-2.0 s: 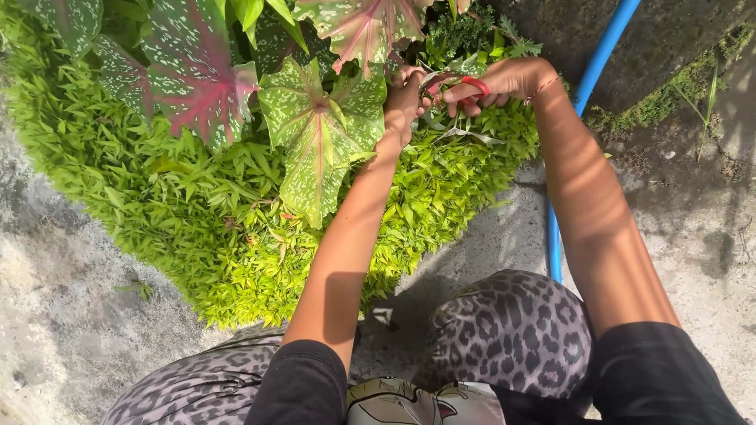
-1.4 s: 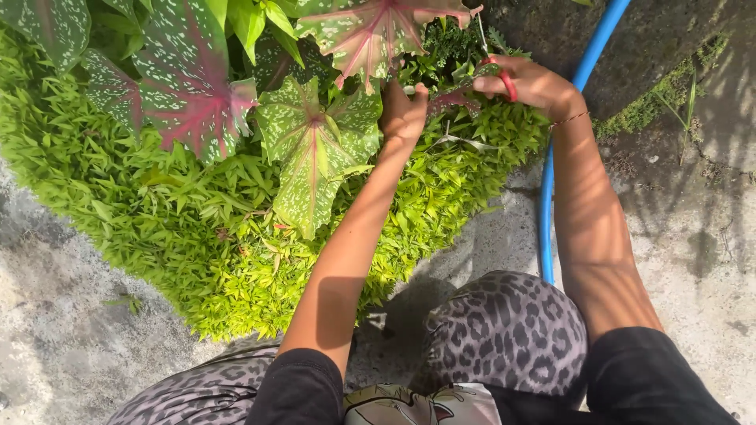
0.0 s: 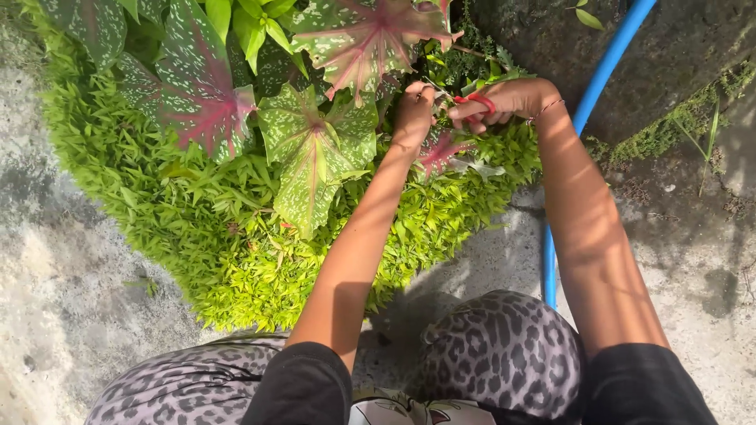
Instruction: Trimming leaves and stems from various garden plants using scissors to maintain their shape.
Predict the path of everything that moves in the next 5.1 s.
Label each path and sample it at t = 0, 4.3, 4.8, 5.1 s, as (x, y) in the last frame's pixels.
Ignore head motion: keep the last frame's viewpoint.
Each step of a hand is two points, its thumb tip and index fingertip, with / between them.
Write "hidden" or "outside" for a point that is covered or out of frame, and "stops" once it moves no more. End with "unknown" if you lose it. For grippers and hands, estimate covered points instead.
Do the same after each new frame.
red-handled scissors: (463, 103) (565, 70) (504, 125) (474, 157)
left hand: (424, 90)/(435, 102) (422, 93)/(417, 72) (391, 150)/(414, 132) (418, 146)/(412, 160)
right hand: (450, 114)/(462, 134) (533, 66)/(540, 63) (483, 150)/(496, 170) (456, 166)/(478, 197)

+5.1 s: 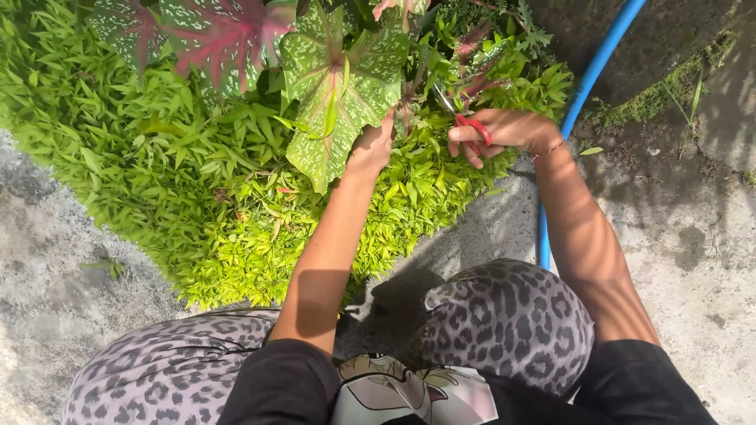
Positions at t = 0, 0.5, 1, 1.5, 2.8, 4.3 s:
red-handled scissors: (462, 119) (431, 110) (523, 60) (629, 55) (507, 112) (504, 83)
left hand: (400, 115)/(391, 130) (378, 135)/(363, 142) (439, 92)/(428, 88) (476, 93)/(457, 56) (394, 158)/(350, 99) (363, 32)/(367, 21)
right hand: (445, 127)/(464, 160) (409, 110)/(424, 140) (534, 66)/(489, 86) (631, 41)/(594, 32) (475, 105)/(495, 69) (500, 103)/(482, 92)

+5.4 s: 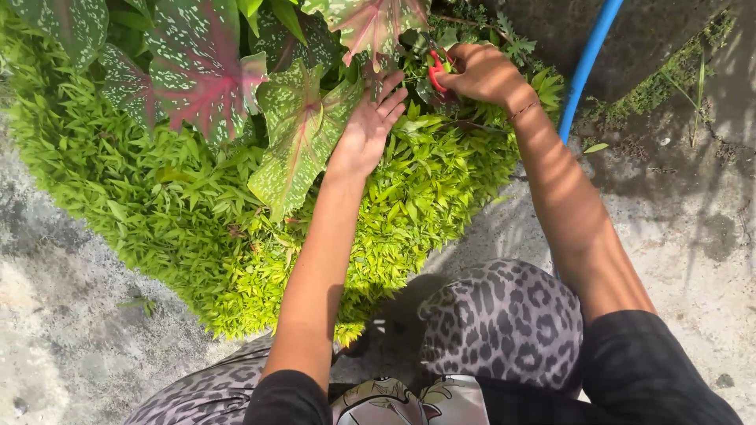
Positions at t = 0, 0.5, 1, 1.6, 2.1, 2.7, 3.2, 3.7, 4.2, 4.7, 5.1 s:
red-handled scissors: (436, 71) (470, 53) (417, 132) (412, 137) (484, 110) (493, 152) (462, 268) outside outside hidden hidden
left hand: (366, 87)/(381, 71) (368, 77)/(409, 56) (378, 146)/(382, 148) (380, 151)/(353, 155) (442, 139)/(382, 106) (483, 161)/(494, 133) (373, 334)/(385, 283) outside outside outside unknown
right hand: (431, 77)/(446, 68) (463, 72)/(455, 68) (414, 143)/(416, 151) (407, 144)/(412, 153) (455, 136)/(463, 114) (482, 165)/(480, 151) (482, 276)/(482, 272) outside outside unknown

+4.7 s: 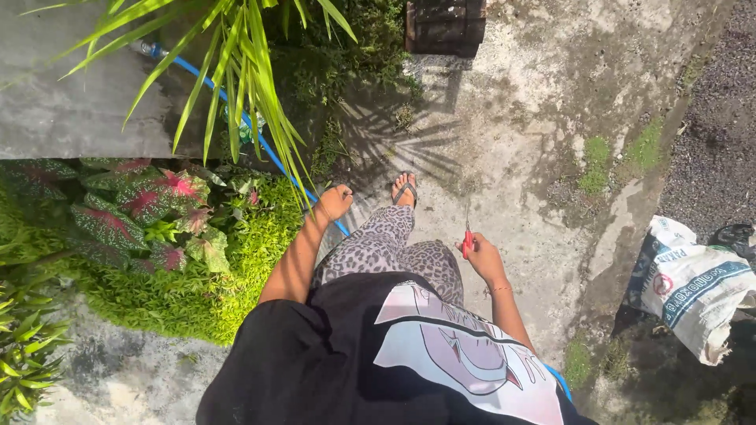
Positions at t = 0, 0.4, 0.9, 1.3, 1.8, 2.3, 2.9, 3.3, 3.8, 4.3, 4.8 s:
red-handled scissors: (468, 238) (495, 177) (538, 91) (555, 85) (541, 60) (513, 71) (438, 56) (419, 77) (427, 59) (364, 20) (361, 8)
left hand: (355, 194)/(352, 191) (372, 177)/(369, 176) (428, 155)/(422, 160) (470, 123)/(465, 126) (445, 157)/(438, 163) (429, 164)/(426, 167) (389, 136)/(388, 133) (350, 111)/(349, 104) (358, 78)/(359, 74) (319, 31)/(320, 33) (318, 33)/(319, 28)
right hand: (458, 244)/(464, 244) (486, 181)/(490, 179) (537, 100)/(535, 98) (556, 94)/(551, 92) (547, 69)/(542, 63) (522, 80)/(514, 71) (451, 68)/(441, 59) (431, 83)/(425, 70) (425, 60)/(420, 49) (368, 24)/(364, 16) (363, 15)/(369, 11)

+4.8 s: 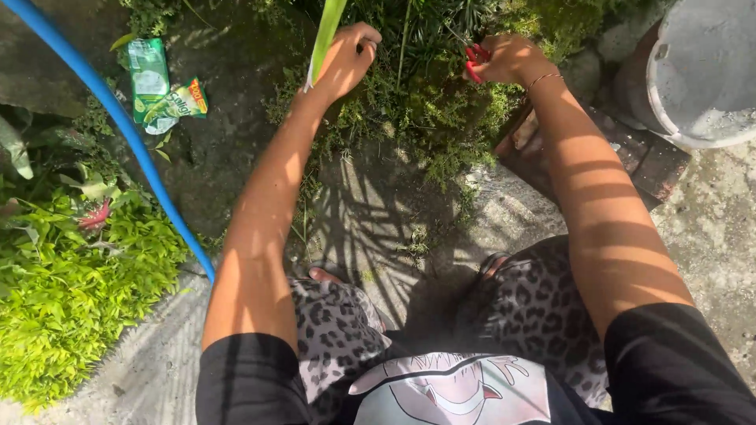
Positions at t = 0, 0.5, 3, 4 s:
red-handled scissors: (472, 57) (469, 29) (426, 13) (484, 32)
left hand: (368, 43)/(378, 37) (365, 81)/(383, 74) (321, 43)/(331, 43) (338, 236)/(330, 236)
right hand: (469, 70)/(483, 71) (491, 11)/(499, 13) (408, 25)/(437, 17) (463, 46)/(497, 42)

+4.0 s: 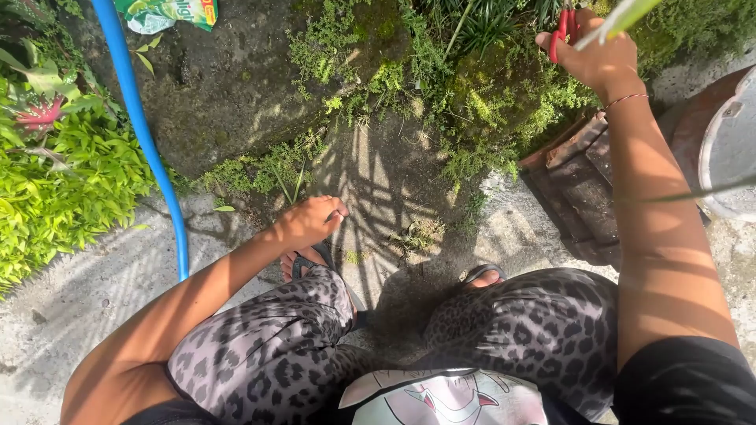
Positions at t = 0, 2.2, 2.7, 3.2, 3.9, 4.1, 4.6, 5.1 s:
red-handled scissors: (561, 29) (416, 113) (339, 124) (306, 144) (271, 231) (275, 230) outside outside
right hand: (534, 40)/(569, 46) (423, 136)/(425, 130) (348, 143)/(348, 138) (315, 165)/(317, 160) (281, 244)/(280, 237) (288, 246)/(288, 233) outside outside

